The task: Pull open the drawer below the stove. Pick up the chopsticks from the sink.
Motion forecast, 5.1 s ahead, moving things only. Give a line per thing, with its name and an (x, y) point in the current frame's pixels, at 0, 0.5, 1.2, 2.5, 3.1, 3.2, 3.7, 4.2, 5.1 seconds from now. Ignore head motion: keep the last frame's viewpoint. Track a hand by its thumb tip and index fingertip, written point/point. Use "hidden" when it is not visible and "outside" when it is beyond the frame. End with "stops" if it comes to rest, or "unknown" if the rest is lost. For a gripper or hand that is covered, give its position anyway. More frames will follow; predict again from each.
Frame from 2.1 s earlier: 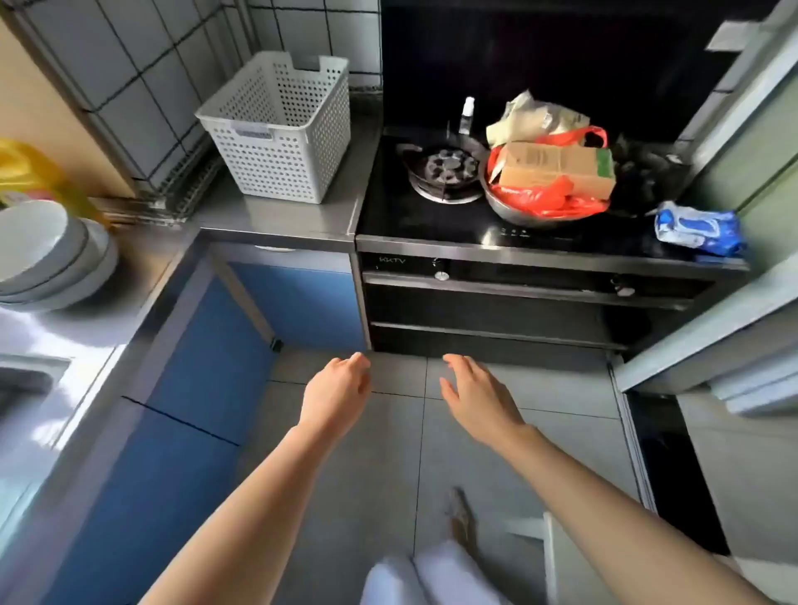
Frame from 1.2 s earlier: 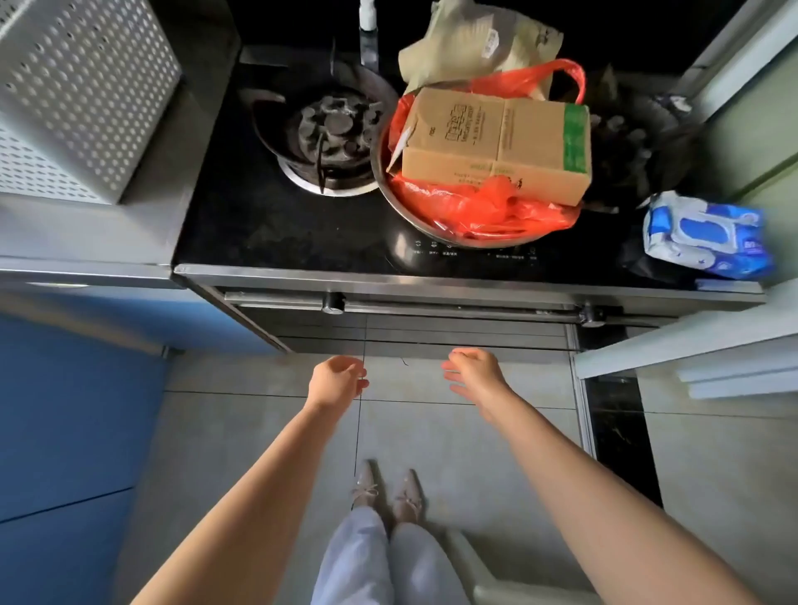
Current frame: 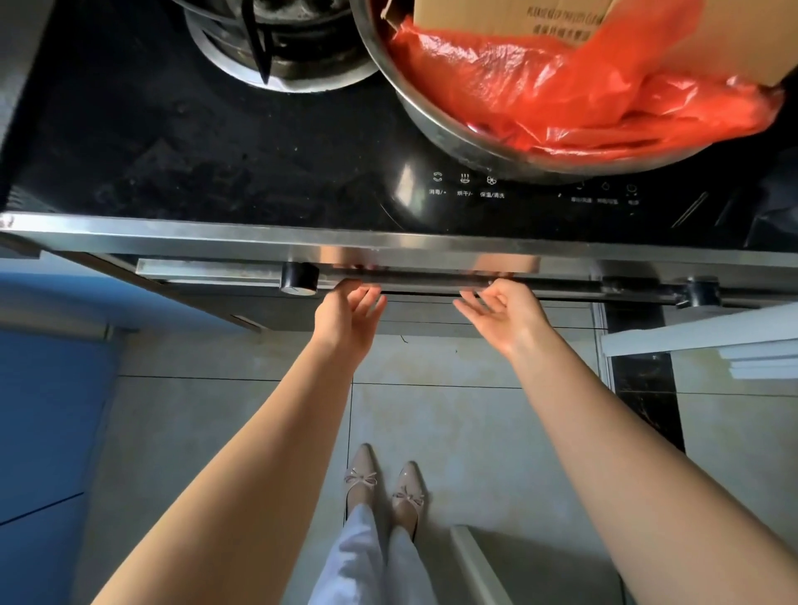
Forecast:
stainless steel drawer: (449, 289) (460, 298) (460, 338) (462, 370) (442, 358) stops
left hand: (363, 289)/(371, 284) (364, 316)/(368, 314) (353, 384)/(351, 392) (349, 465)/(355, 460) (283, 520)/(294, 505) (239, 552)/(251, 537) outside unknown
right hand: (481, 301)/(476, 282) (483, 329)/(481, 316) (479, 390)/(482, 397) (484, 470)/(485, 474) (461, 514)/(447, 507) (428, 527)/(416, 518) outside unknown

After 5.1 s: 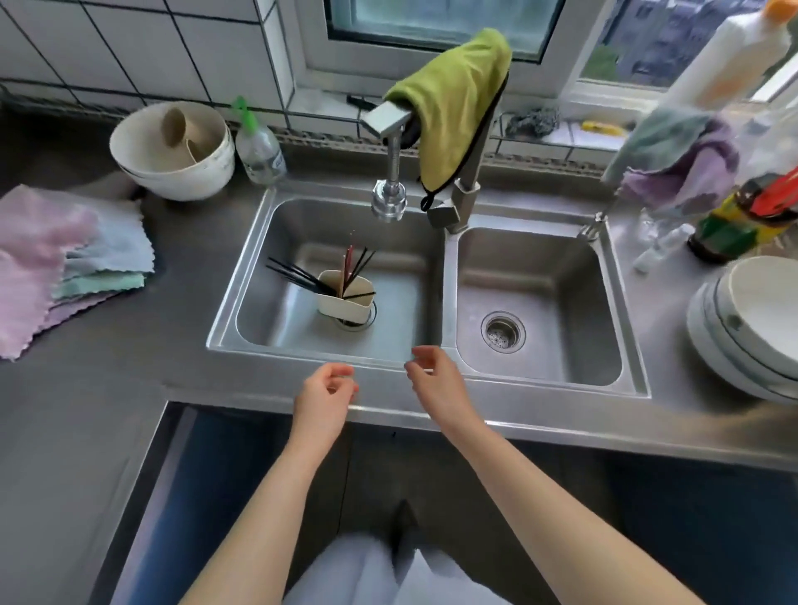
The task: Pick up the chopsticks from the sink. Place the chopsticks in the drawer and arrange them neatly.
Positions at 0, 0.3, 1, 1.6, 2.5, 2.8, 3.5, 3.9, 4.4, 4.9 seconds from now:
bunch of dark chopsticks: (303, 277) (303, 277) (303, 277) (308, 265) (298, 236) (270, 221) (275, 252) (333, 270) (492, 437) outside
bunch of multicolored chopsticks: (352, 271) (352, 271) (352, 271) (346, 257) (336, 242) (329, 234) (368, 286) (414, 336) (576, 596) outside
left hand: (350, 378)/(354, 368) (323, 327)/(327, 318) (314, 291)/(295, 282) (322, 257)/(319, 251) (291, 211)/(294, 231) (258, 191)/(266, 213) (277, 222)/(263, 239) (353, 247)/(327, 256) (530, 418)/(498, 421) outside
right hand: (411, 359)/(412, 346) (374, 307)/(382, 299) (334, 281)/(387, 273) (322, 252)/(333, 241) (331, 212)/(333, 231) (327, 196)/(326, 222) (403, 244)/(387, 269) (460, 297)/(437, 327) (673, 582)/outside outside

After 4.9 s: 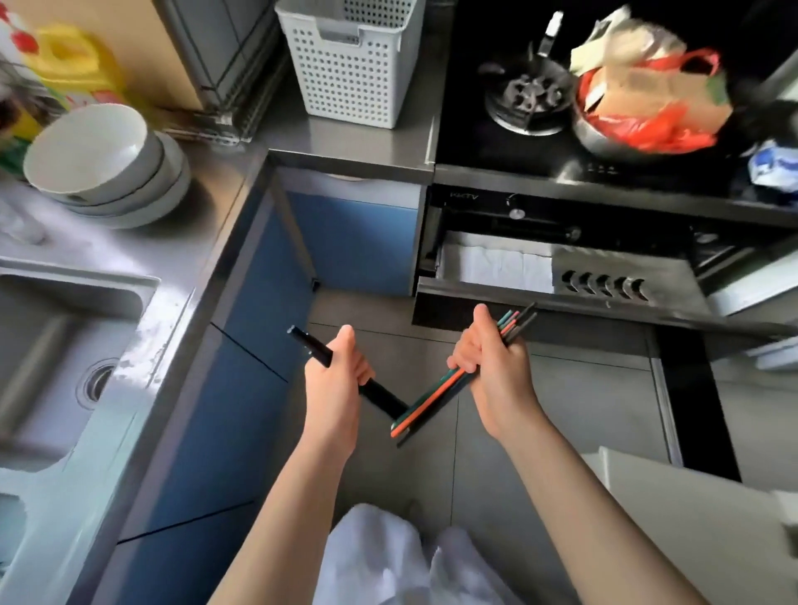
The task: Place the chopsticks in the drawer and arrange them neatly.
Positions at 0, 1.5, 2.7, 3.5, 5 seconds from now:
bunch of dark chopsticks: (350, 374) (534, 217) (505, 287) (493, 283) (489, 294)
bunch of multicolored chopsticks: (464, 373) (618, 173) (518, 257) (500, 264) (488, 283)
left hand: (351, 331)/(342, 368) (517, 197)/(522, 205) (482, 276)/(485, 274) (473, 275)/(474, 272) (469, 291)/(469, 292)
right hand: (475, 307)/(493, 352) (596, 148)/(621, 167) (483, 252)/(501, 251) (466, 262)/(479, 262) (460, 288)/(465, 287)

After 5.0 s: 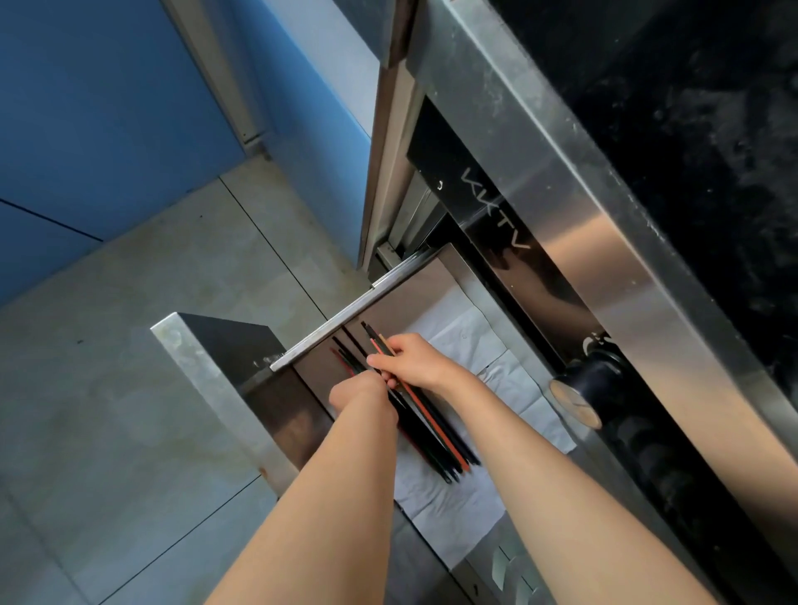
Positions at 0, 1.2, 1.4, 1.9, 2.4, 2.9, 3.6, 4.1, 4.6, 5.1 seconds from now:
bunch of dark chopsticks: (401, 414) (390, 422) (390, 422) (390, 422) (390, 422) (382, 411) (392, 423) (387, 423) (383, 424) (381, 413)
bunch of multicolored chopsticks: (420, 397) (420, 392) (421, 389) (417, 388) (414, 380) (424, 384) (418, 389) (419, 384) stops
left hand: (376, 378)/(372, 382) (325, 419)/(296, 426) (335, 431)/(295, 437) (325, 478)/(336, 414) (316, 482)/(289, 452) (315, 480)/(288, 452) (312, 477)/(286, 447) (312, 476)/(284, 448) stops
right hand: (369, 359)/(377, 366) (379, 354)/(378, 357) (377, 354)/(387, 357) (390, 337)/(396, 323) (399, 351)/(408, 333) (404, 398)/(406, 359) (361, 417)/(386, 366) (374, 419)/(388, 370) (348, 426)/(367, 374) (387, 448)/(378, 403)

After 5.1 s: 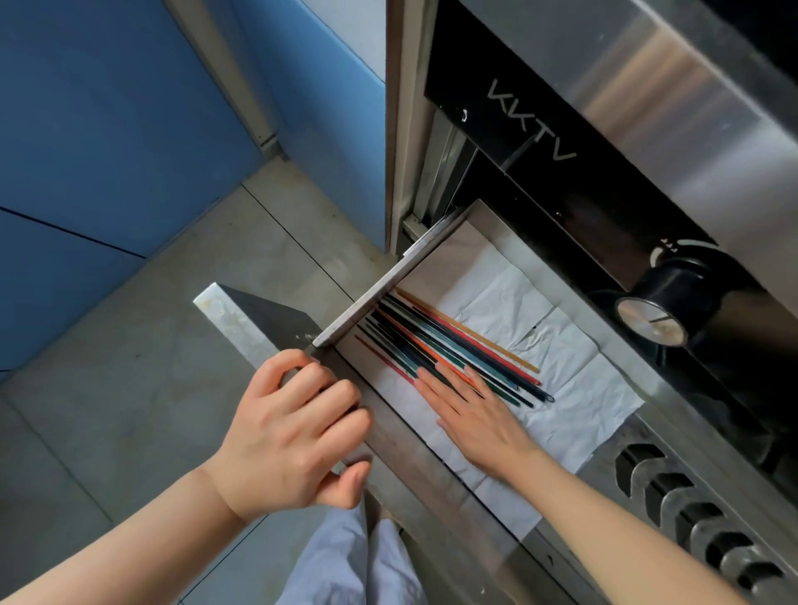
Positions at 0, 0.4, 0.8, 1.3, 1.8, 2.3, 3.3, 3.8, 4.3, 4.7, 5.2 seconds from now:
right hand: (439, 421)/(423, 376) (419, 408)/(410, 361) (446, 427)/(438, 378) (442, 390)/(443, 339) (437, 399)/(446, 351) (436, 402)/(462, 355) (424, 376)/(418, 333) (375, 367)/(396, 319) (425, 409)/(413, 365) (408, 420)/(401, 370) (406, 403)/(402, 353)

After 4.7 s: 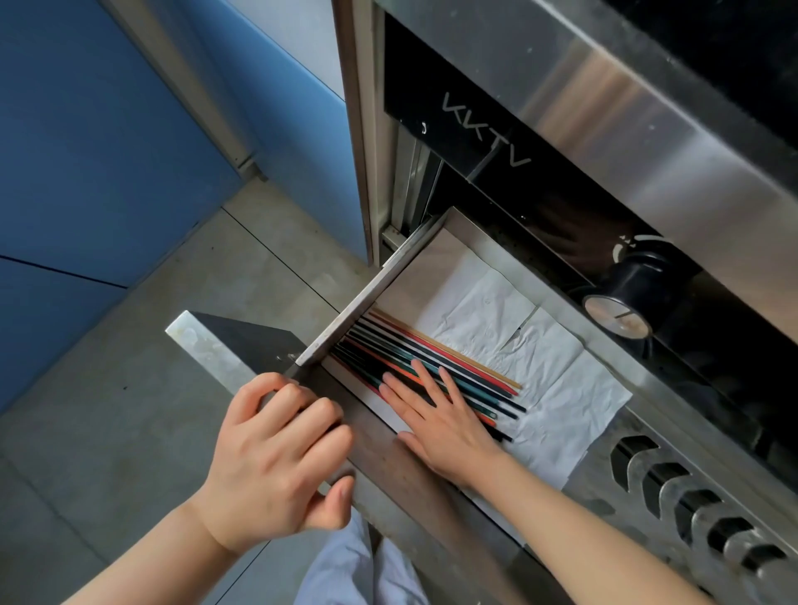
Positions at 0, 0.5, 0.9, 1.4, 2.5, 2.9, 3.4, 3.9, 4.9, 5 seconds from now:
right hand: (400, 432)/(389, 382) (396, 415)/(390, 365) (388, 414)/(378, 374) (393, 403)/(375, 373) (447, 407)/(459, 357) (438, 410)/(454, 359) (503, 396)/(506, 356) (514, 406)/(521, 392) (506, 408)/(513, 401) (506, 406)/(514, 401)

